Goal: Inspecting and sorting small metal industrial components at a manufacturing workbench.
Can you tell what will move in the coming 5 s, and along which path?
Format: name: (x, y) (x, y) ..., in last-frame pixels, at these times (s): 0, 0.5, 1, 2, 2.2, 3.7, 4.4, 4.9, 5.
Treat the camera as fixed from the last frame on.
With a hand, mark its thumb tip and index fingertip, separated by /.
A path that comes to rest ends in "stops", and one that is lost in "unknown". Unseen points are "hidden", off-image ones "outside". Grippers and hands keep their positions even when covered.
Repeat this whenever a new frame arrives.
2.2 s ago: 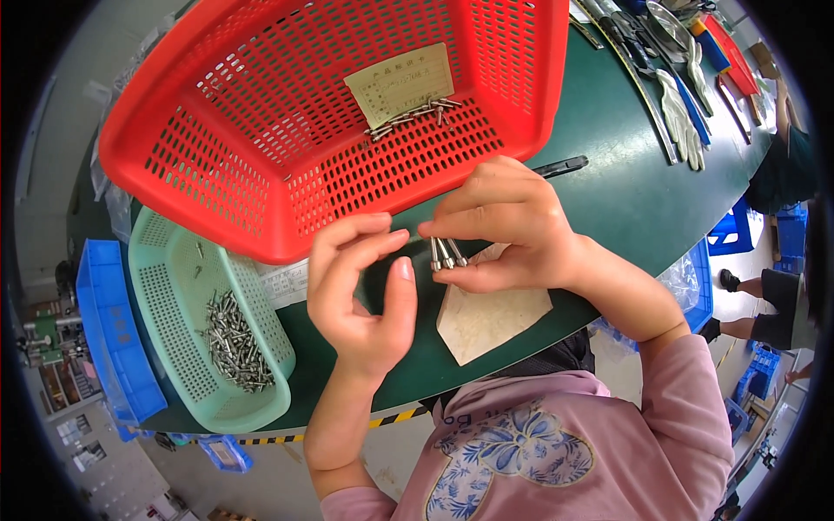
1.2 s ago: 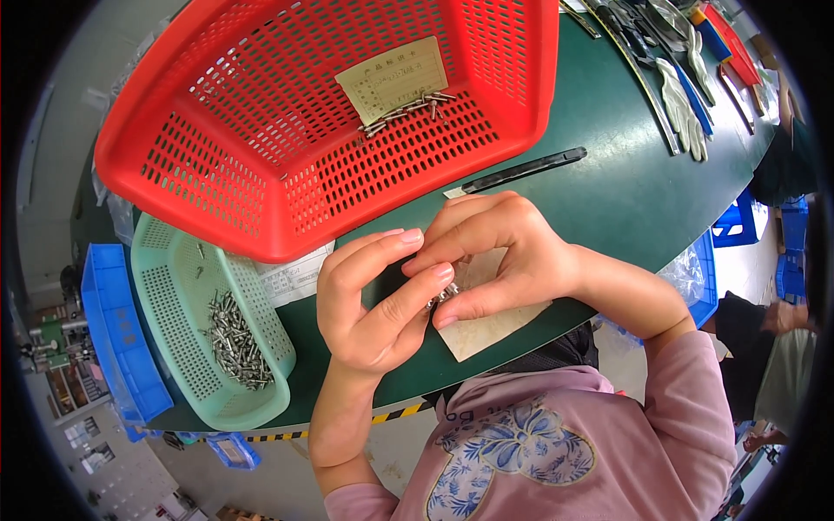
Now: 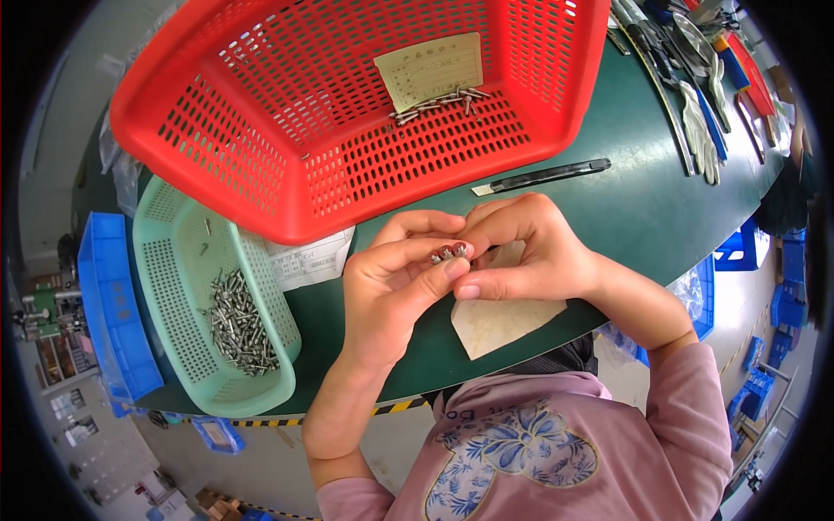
bunch of small metal pins: (448, 253) (450, 253) (448, 251) (464, 272) (463, 270) (493, 297) hidden hidden hidden
left hand: (459, 270)/(466, 247) (460, 268)/(467, 248) (458, 265)/(465, 245) (465, 289)/(486, 277) (468, 284)/(490, 274) (477, 272)/(494, 253) (291, 270)/(261, 243) (440, 184)/(432, 178) (447, 168)/(435, 159)
right hand: (459, 293)/(456, 266) (461, 292)/(457, 266) (459, 290)/(456, 266) (458, 276)/(455, 242) (460, 277)/(457, 236) (474, 254)/(462, 219) (473, 95)/(470, 91) (481, 86)/(488, 77) (480, 91)/(480, 90)

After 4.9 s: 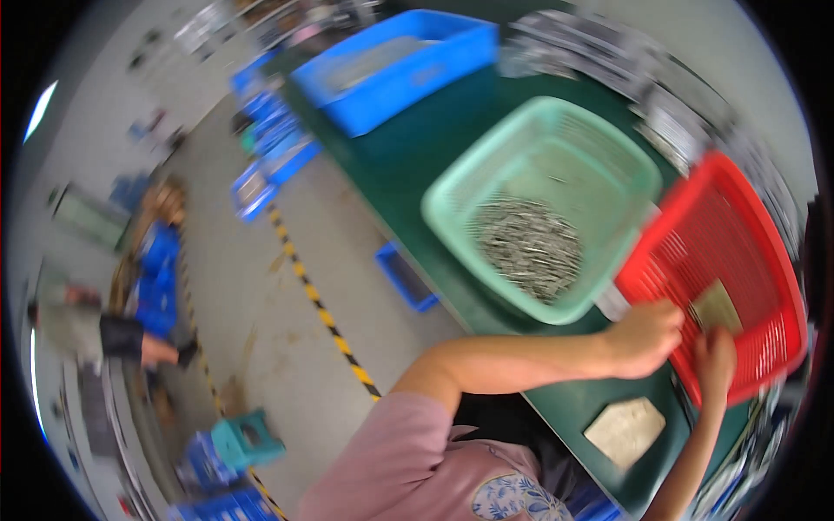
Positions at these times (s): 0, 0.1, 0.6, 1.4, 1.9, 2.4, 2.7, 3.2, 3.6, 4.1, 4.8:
bunch of small metal pins: hidden hidden (686, 362) (656, 354) (654, 337) (659, 351) (658, 357) (647, 375) (644, 382) (644, 386) (647, 353)
left hand: (667, 348)/(668, 341) (681, 347)/(682, 338) (682, 367)/(693, 347) (649, 360)/(663, 349) (655, 345)/(660, 342) (657, 352)/(660, 346) (658, 357)/(660, 356) (647, 363)/(645, 373) (646, 370)/(644, 384) (644, 369)/(640, 385) (651, 358)/(659, 339)
right hand: (702, 335)/(707, 335) (702, 337)/(701, 336) (688, 365)/(682, 362) (652, 383)/(661, 365) (702, 333)/(701, 331) (663, 372)/(670, 366) (654, 377)/(666, 376) (640, 383)/(665, 361) (638, 384)/(661, 363) (630, 385)/(660, 362) (636, 366)/(650, 344)

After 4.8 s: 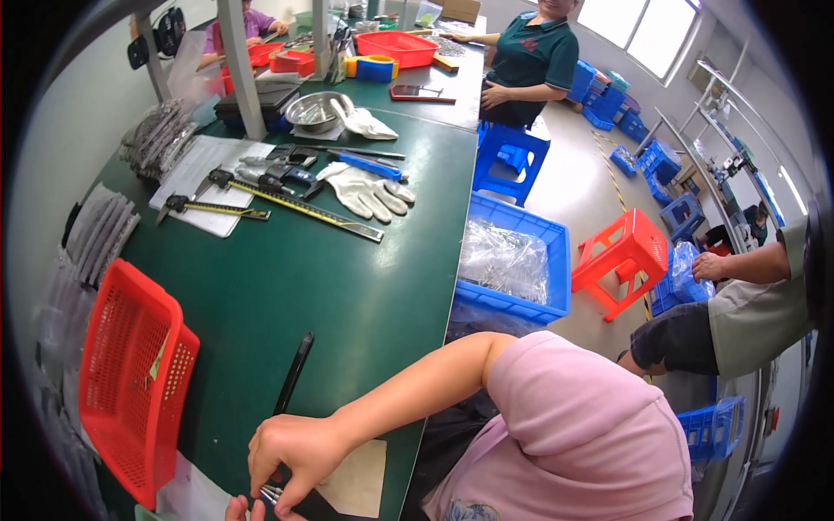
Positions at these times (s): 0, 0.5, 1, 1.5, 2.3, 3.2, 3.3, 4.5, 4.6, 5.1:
red plastic basket: (134, 378) (134, 378) (134, 378) (134, 378) (134, 378) (134, 378) (134, 378) (141, 362) (143, 364) (148, 384)
bunch of small metal pins: (271, 495) (308, 488) (310, 487) (311, 488) (287, 487) (297, 484) (297, 484) hidden hidden hidden
left hand: (274, 506)/(253, 498) (302, 485)/(287, 478) (305, 480)/(290, 475) (306, 481)/(290, 477) (302, 484)/(285, 474) (304, 491)/(305, 477) (304, 490)/(305, 476) outside outside (185, 448)/(173, 435)
right hand: (290, 509)/(262, 492) (319, 507)/(291, 495) (323, 503)/(288, 493) (323, 504)/(289, 496) (314, 501)/(301, 492) (303, 493)/(264, 481) (303, 492)/(263, 479) (167, 289)/(185, 270) (178, 293)/(190, 289) (235, 330)/(227, 310)

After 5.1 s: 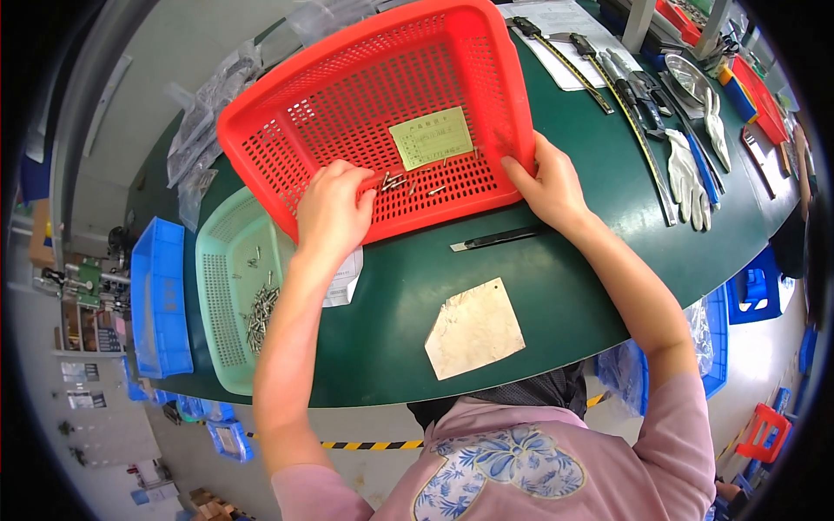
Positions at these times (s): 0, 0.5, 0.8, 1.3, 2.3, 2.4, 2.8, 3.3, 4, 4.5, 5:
red plastic basket: (384, 125) (386, 133) (380, 153) stops
bunch of small metal pins: (391, 181) (396, 181) (397, 198) (411, 214) (445, 253) (435, 249) (432, 255) (440, 261) (450, 288) (447, 281) (449, 302)
left hand: (364, 192)/(363, 175) (389, 190)/(386, 180) (392, 207)/(383, 199) (400, 201)/(392, 195) (438, 249)/(453, 253) (430, 248)/(447, 251) (431, 258)/(436, 254) (420, 265)/(438, 261) (436, 273)/(456, 278) (430, 264)/(462, 275) (444, 294)/(447, 276)
right hand: (507, 160)/(512, 142) (523, 159)/(529, 120) (483, 171)/(475, 162) (466, 159)/(470, 156) (458, 262)/(453, 252) (453, 266)/(445, 254) (443, 276)/(439, 250) (450, 271)/(438, 245) (447, 301)/(433, 260) (447, 299)/(438, 264) (442, 319)/(435, 283)

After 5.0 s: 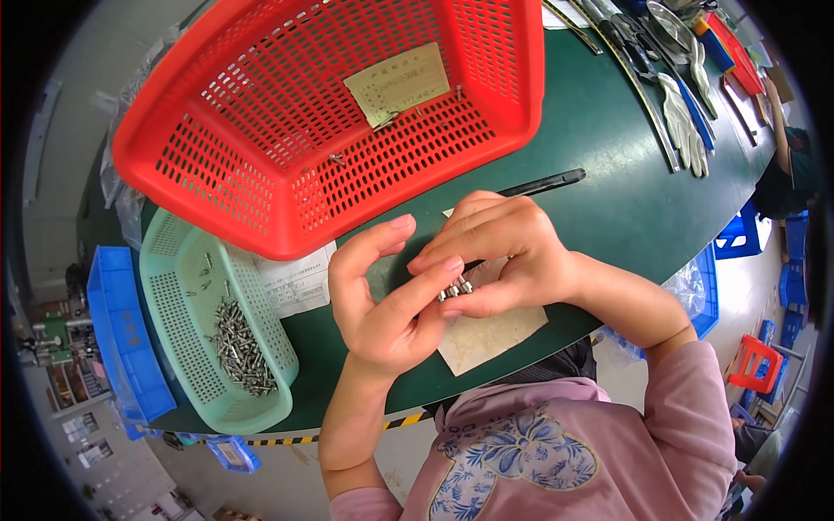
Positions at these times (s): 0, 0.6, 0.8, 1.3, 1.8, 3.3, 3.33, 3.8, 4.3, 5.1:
bunch of small metal pins: (453, 288) (441, 284) (429, 268) (428, 261) (452, 263) (454, 283) (459, 289) (268, 328) hidden hidden
left hand: (442, 277)/(449, 258) (446, 279)/(450, 259) (446, 279)/(444, 255) (442, 276)/(441, 252) (434, 265)/(438, 225) (463, 287)/(471, 262) (462, 285)/(472, 260) (267, 326)/(262, 306) (270, 256)/(257, 233) (287, 127)/(278, 129)
right hand: (447, 309)/(432, 267) (445, 319)/(429, 277) (440, 308)/(430, 276) (438, 302)/(429, 277) (447, 293)/(434, 251) (446, 272)/(429, 220) (448, 268)/(430, 216) (460, 196)/(443, 180) (405, 104)/(396, 96) (399, 136)/(417, 134)

